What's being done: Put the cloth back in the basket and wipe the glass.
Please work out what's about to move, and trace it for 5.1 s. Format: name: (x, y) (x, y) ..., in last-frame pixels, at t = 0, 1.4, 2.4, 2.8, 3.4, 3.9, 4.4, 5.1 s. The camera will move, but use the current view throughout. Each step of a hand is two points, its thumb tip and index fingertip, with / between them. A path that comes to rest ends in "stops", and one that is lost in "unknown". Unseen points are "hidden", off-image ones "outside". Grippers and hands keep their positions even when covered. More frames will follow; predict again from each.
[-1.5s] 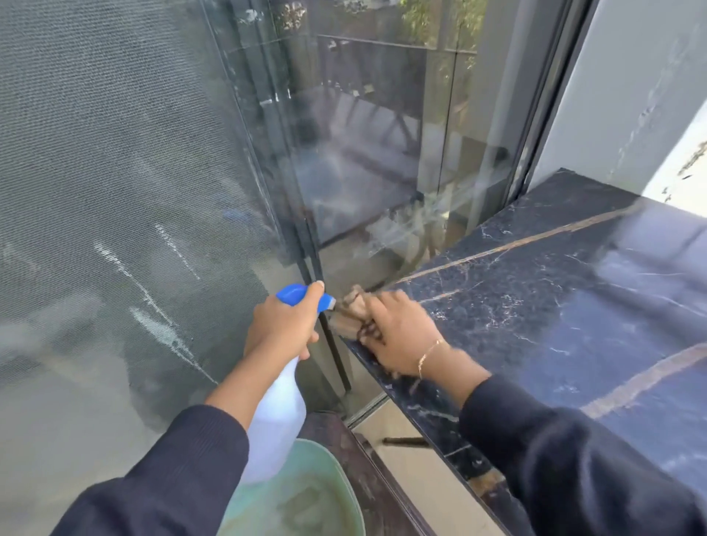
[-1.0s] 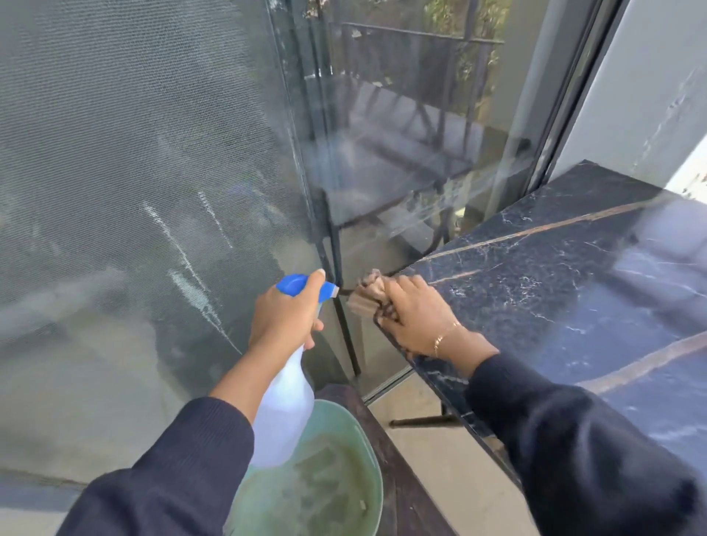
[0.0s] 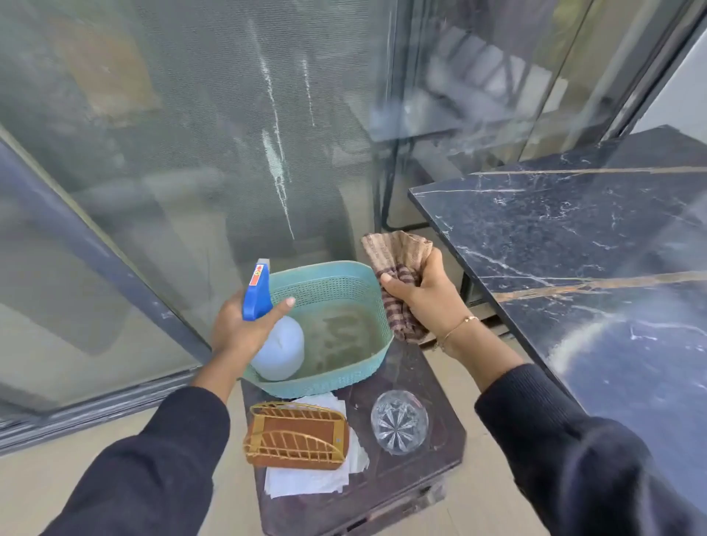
spray bottle with blue nozzle: (273, 332) (244, 295) stops
brown checkered cloth: (398, 276) hidden hidden hidden hidden hidden hidden outside

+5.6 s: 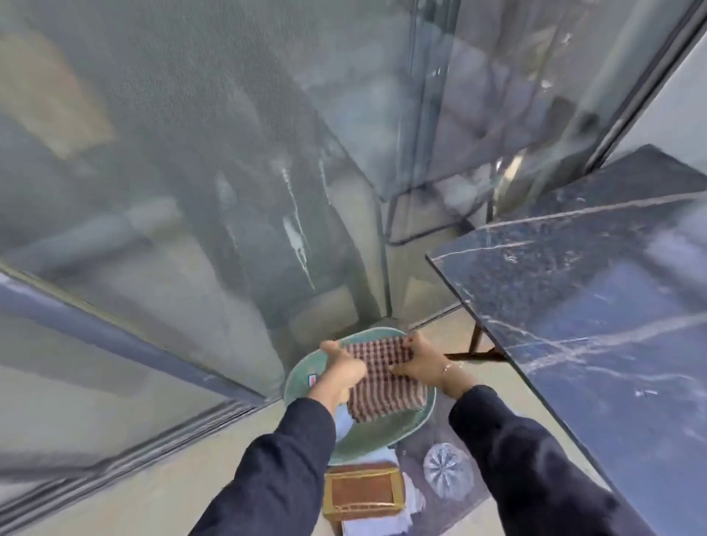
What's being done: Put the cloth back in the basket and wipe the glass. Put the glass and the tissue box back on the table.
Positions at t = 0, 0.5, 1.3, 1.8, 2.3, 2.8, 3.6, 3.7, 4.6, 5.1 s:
brown checkered cloth: (383, 378) (390, 393) (393, 379) stops
clear drinking glass: (447, 470) (447, 470) (458, 445) (501, 413) outside outside outside stops
gold wire and wood tissue holder: (363, 492) (363, 492) (363, 492) (363, 492) hidden hidden hidden hidden (400, 491) (599, 435)
left hand: (359, 374)/(332, 352) (379, 375)/(371, 365) (464, 486)/(442, 419) (505, 449)/(499, 396) outside outside (682, 400)/(676, 372) (571, 422)/(562, 399) (388, 519)/(377, 476) (662, 494)/(607, 420)
right hand: (388, 369)/(402, 348) (395, 368)/(393, 358) (484, 470)/(474, 428) (528, 453)/(516, 420) outside outside outside (704, 435)/outside (426, 513)/(415, 470) outside/(689, 443)

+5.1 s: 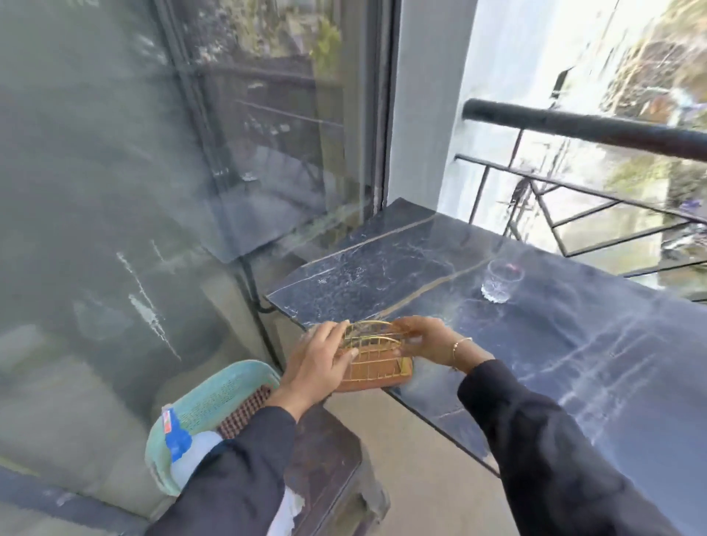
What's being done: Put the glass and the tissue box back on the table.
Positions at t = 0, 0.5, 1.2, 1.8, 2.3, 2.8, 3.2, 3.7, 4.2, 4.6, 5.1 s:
gold wire and wood tissue holder: (372, 357) (483, 316) (494, 307) (478, 320) (478, 320) (478, 320) (478, 320) (478, 320) (478, 320) (478, 320) (525, 332)
stack of white tissues: (287, 511) (287, 511) (287, 511) (287, 511) (290, 492) (325, 428) (371, 320) (511, 255) (490, 298) (483, 310) (522, 324)
left hand: (354, 348)/(341, 329) (476, 289)/(471, 269) (410, 344)/(406, 321) (208, 519)/(206, 513) (249, 514)/(250, 511) (297, 444)/(288, 426) (362, 335)/(354, 312) (492, 267)/(494, 238) (481, 298)/(479, 277) (499, 288)/(469, 266) (500, 274)/(498, 234)
right hand: (395, 355)/(388, 326) (512, 309)/(504, 283) (476, 313)/(477, 306) (280, 475)/(283, 457) (287, 494)/(308, 469) (325, 431)/(327, 408) (375, 309)/(379, 281) (527, 270)/(532, 249) (508, 304)/(506, 291) (511, 298)/(520, 287) (548, 312)/(553, 298)

